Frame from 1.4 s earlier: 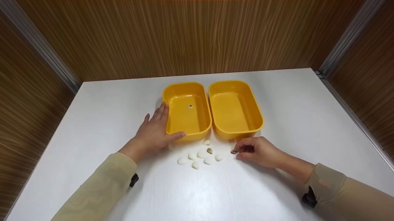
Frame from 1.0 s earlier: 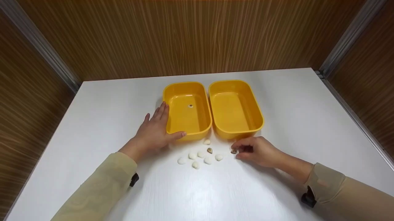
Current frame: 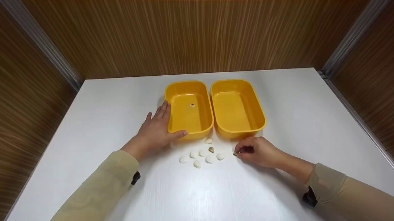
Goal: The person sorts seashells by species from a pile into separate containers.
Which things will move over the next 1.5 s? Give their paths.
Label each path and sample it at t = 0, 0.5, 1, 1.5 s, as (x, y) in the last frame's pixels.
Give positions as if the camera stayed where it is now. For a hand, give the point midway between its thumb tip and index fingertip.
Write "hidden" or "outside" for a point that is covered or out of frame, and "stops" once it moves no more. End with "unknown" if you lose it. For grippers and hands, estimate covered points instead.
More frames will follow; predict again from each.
dark brown spiral shell: (236, 154) (237, 156) (237, 155) (233, 145)

